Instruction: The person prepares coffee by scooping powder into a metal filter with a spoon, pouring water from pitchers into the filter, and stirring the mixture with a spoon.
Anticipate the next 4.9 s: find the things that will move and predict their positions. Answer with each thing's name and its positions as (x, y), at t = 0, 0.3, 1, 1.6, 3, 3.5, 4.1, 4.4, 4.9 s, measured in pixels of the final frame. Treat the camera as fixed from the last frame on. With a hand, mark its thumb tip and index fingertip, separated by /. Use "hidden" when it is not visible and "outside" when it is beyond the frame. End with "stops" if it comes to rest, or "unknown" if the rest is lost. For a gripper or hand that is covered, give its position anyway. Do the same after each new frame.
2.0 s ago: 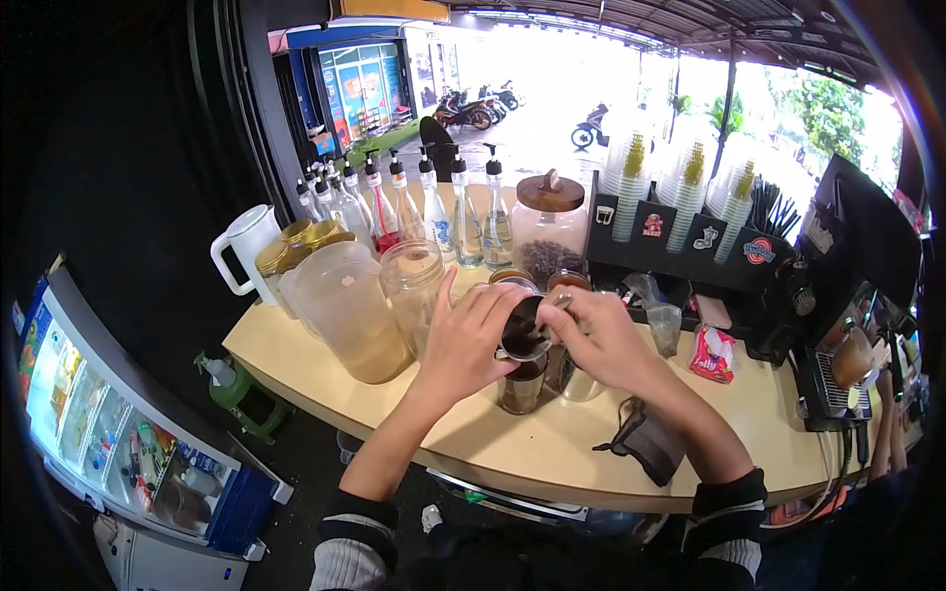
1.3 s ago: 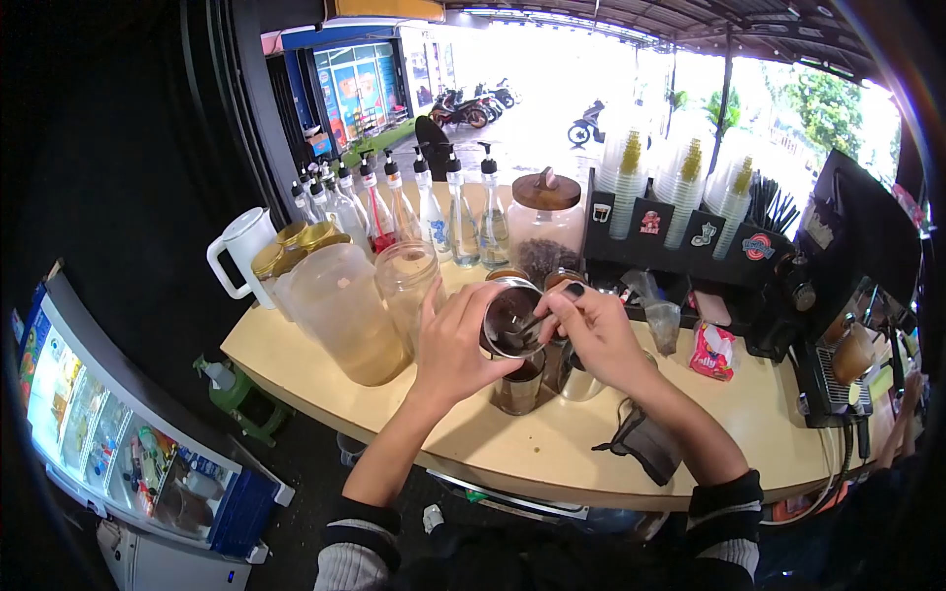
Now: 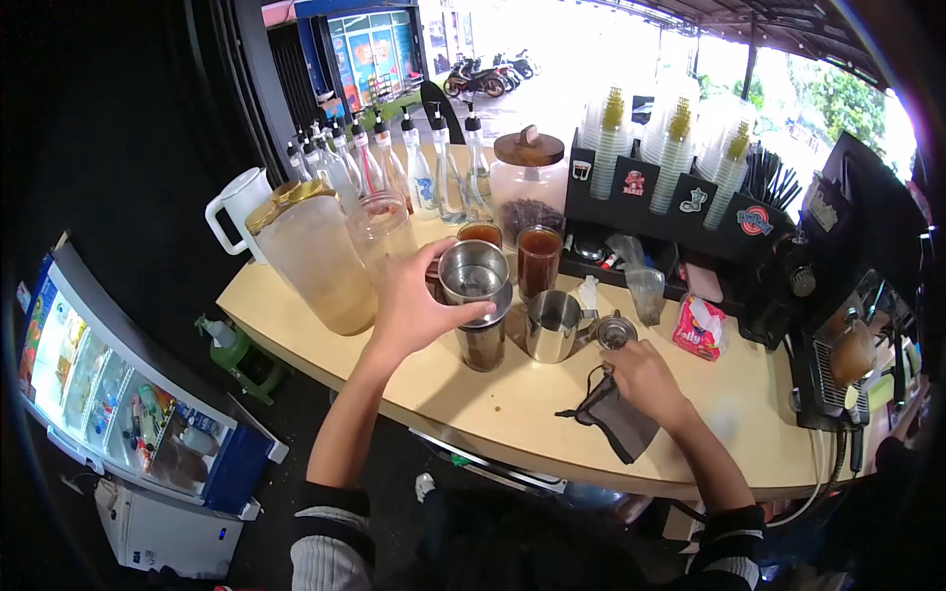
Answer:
small steel pitcher: (551, 325) (551, 325) (551, 328) (563, 268) (508, 219) (489, 217) (501, 213) (511, 221) (568, 298)
metal spoon: (608, 369) (587, 399) (583, 383) stops
left hand: (486, 309)/(452, 247) (492, 316)/(461, 256) (477, 336)/(449, 256) (474, 335)/(477, 278) (470, 320)/(475, 255) (474, 318)/(472, 261) (470, 321)/(468, 265) (469, 318)/(465, 265) (468, 304)/(461, 250)
right hand: (617, 368)/(607, 357) (594, 390)/(588, 385) (585, 323)/(587, 333) (615, 266)/(625, 274) (536, 209)/(563, 214) (513, 208)/(535, 206) (525, 201)/(550, 203) (539, 204)/(566, 208) (603, 283)/(615, 286)

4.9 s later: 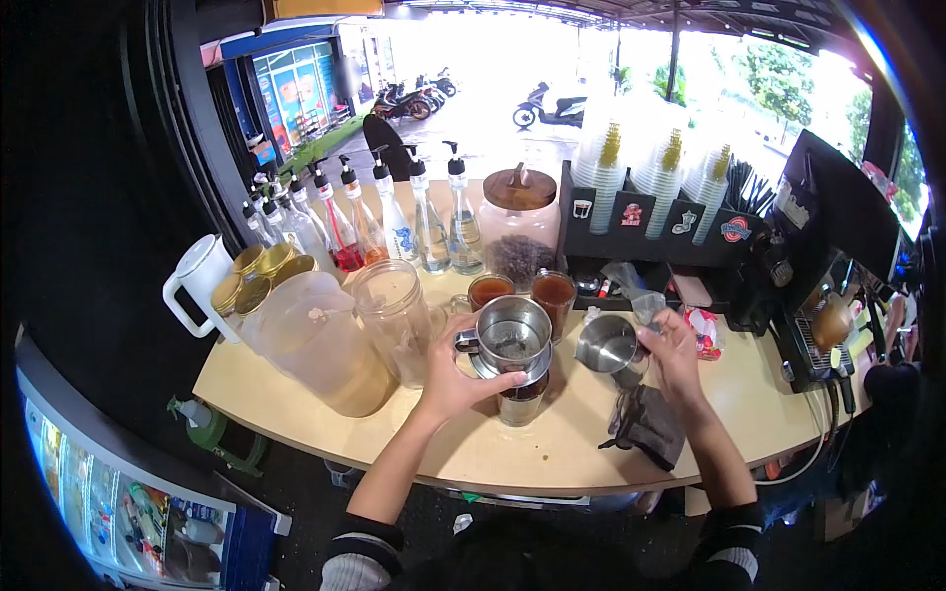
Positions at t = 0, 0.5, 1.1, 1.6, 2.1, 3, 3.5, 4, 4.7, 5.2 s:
metal coffee drip filter: (513, 335) (510, 342) (516, 357) (521, 362) stops
small steel pitcher: (610, 349) (590, 374) (590, 375) (588, 375) (588, 374) (584, 382) stops
clear plastic coffee powder jar: (396, 319) (396, 319) (396, 319) (396, 319) (396, 319) (399, 361) (423, 415) stops
left hand: (520, 377)/(495, 319) (519, 380)/(494, 329) (521, 392)/(494, 337) (526, 400)/(493, 332) (445, 372)/(371, 337) (450, 384)/(372, 362) (452, 423)/(386, 389) (458, 435)/(394, 392) stops
right hand: (638, 328)/(648, 328) (616, 361)/(624, 364) (619, 365)/(621, 375) (620, 364)/(618, 374) (618, 367)/(616, 373) (612, 380)/(626, 360) (572, 416)/(580, 402) (444, 373)/(426, 356) (439, 400)/(418, 377) (442, 405)/(420, 382)

